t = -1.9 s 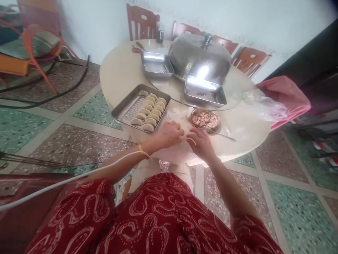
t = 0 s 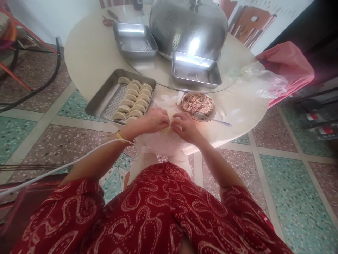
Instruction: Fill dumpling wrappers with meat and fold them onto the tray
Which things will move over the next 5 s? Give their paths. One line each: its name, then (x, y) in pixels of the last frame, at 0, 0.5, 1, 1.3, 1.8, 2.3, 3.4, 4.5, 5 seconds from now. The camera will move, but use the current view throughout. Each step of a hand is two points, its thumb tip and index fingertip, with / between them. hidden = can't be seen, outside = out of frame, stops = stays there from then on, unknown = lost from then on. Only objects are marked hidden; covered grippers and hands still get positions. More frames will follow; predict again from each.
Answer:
metal spoon: (213, 119) (213, 119) (213, 119) (213, 119) (213, 119) (213, 119) (215, 118) (208, 113) (211, 117)
round dumpling wrapper: (171, 121) (171, 120) (171, 112) (170, 98) (186, 116) (200, 134) (187, 132) stops
left hand: (167, 124)/(166, 127) (172, 126)/(168, 128) (168, 112)/(169, 115) (155, 108)/(162, 110) (172, 99)/(195, 102) (189, 115)/(215, 122) (182, 119)/(194, 124) (183, 121)/(193, 125) (181, 121)/(191, 127)
right hand: (172, 126)/(172, 128) (172, 125)/(172, 127) (173, 117)/(171, 119) (172, 94)/(172, 95) (191, 130)/(181, 131) (192, 156)/(190, 147) (223, 117)/(218, 118) (209, 120)/(207, 118) (209, 121)/(208, 117)

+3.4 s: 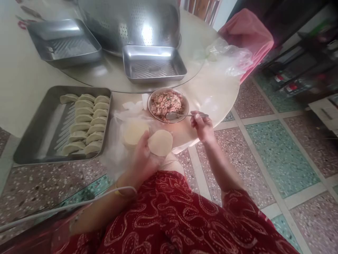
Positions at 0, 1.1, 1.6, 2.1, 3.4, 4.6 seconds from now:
metal spoon: (187, 116) (175, 112) (179, 117) (178, 118) (180, 121) (191, 150)
round dumpling wrapper: (161, 143) (163, 142) (162, 143) (160, 147) (161, 134) (161, 134)
left hand: (150, 130)/(166, 130) (153, 130)/(167, 130) (152, 131)/(166, 132) (150, 135)/(165, 135) (150, 125)/(165, 123) (145, 124)/(164, 119)
right hand: (195, 113)/(191, 114) (179, 124)/(175, 123) (180, 123)/(177, 120) (177, 123)/(174, 123) (190, 120)/(185, 123) (204, 153)/(200, 154)

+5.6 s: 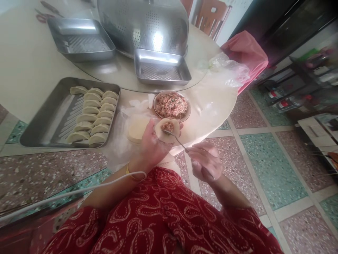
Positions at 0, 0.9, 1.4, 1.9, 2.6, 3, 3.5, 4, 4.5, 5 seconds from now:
metal spoon: (185, 148) (185, 144) (180, 146) (194, 138) (189, 119) (188, 115) (194, 124) (198, 131) (189, 136) (194, 135)
round dumpling wrapper: (167, 130) (168, 131) (168, 132) (166, 133) (169, 137) (167, 136) (166, 131) stops
left hand: (154, 119)/(171, 117) (157, 121)/(173, 118) (158, 121)/(175, 120) (158, 123)/(173, 121) (162, 127)/(174, 128) (160, 127)/(172, 126) (155, 120)/(172, 119) (157, 120)/(173, 119) (157, 120)/(174, 119) (155, 120)/(170, 118)
right hand: (194, 159)/(184, 158) (191, 156)/(185, 151) (188, 159)/(179, 156) (200, 148)/(198, 144) (191, 124)/(188, 122) (192, 112)/(188, 118) (204, 127)/(198, 126) (205, 135)/(203, 132) (196, 143)/(193, 140) (201, 143)/(199, 143)

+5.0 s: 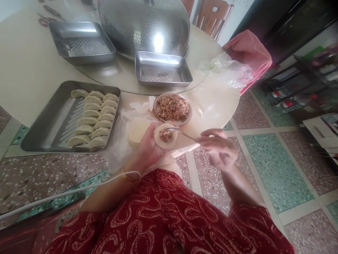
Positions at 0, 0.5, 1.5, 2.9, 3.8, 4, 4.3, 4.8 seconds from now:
metal spoon: (196, 140) (203, 134) (195, 138) (204, 132) (189, 153) (191, 151) (190, 151) (196, 150)
round dumpling wrapper: (166, 135) (168, 134) (173, 137) (168, 134) (170, 133) stops
left hand: (155, 123)/(171, 121) (160, 122)/(174, 120) (168, 126)/(177, 126) (159, 121)/(173, 120) (157, 121)/(175, 119) stops
right hand: (203, 149)/(201, 150) (211, 137)/(207, 134) (200, 139)/(196, 140) (213, 133)/(207, 132) (197, 160)/(191, 162) (197, 160)/(192, 159) (195, 159)/(191, 159) (203, 159)/(200, 159)

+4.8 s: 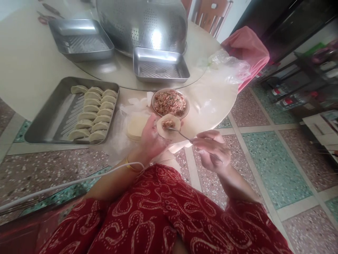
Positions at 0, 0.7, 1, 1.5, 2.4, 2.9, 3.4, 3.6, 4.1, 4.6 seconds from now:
metal spoon: (190, 140) (186, 144) (186, 142) (194, 127) (188, 118) stops
round dumpling wrapper: (168, 126) (168, 130) (168, 130) (163, 129) (167, 134) (172, 132) (173, 132) (171, 132) (165, 128) (167, 125)
left hand: (155, 114)/(173, 113) (157, 116)/(174, 117) (156, 117)/(174, 117) (150, 117)/(168, 116) (161, 123)/(174, 123) (164, 119)/(178, 118) (163, 117)/(180, 116) (158, 117)/(177, 117) (151, 112)/(176, 114) (152, 111)/(172, 111)
right hand: (197, 148)/(193, 147) (189, 152)/(183, 154) (189, 150)/(185, 150) (200, 131)/(198, 128) (199, 123)/(196, 118) (212, 107)/(206, 104) (200, 127)/(182, 114) (190, 130)/(175, 116) (191, 137)/(183, 120) (216, 110)/(207, 103)

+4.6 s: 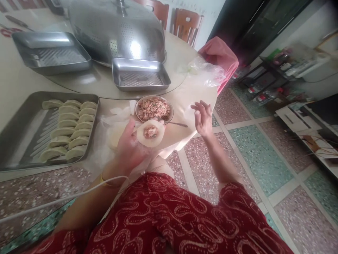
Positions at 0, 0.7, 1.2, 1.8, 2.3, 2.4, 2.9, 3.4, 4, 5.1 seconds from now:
round dumpling wrapper: (151, 133) (159, 138) (151, 138) (150, 130) (152, 129) (151, 129) (155, 130) (163, 128) (159, 130) (156, 131)
left hand: (134, 120)/(155, 118) (146, 123)/(165, 121) (141, 124)/(155, 123) (134, 118)/(157, 112) (133, 116)/(159, 112) (131, 115)/(157, 110) (132, 112)/(164, 113) (143, 113)/(168, 113) (140, 116)/(165, 117) (136, 116)/(162, 112)
right hand: (196, 114)/(188, 107) (166, 138)/(152, 125) (150, 146)/(137, 132) (149, 160)/(138, 141) (156, 165)/(146, 148) (160, 166)/(150, 151) (166, 165)/(162, 150) (169, 162)/(164, 149) (194, 109)/(188, 109) (155, 157)/(142, 139)

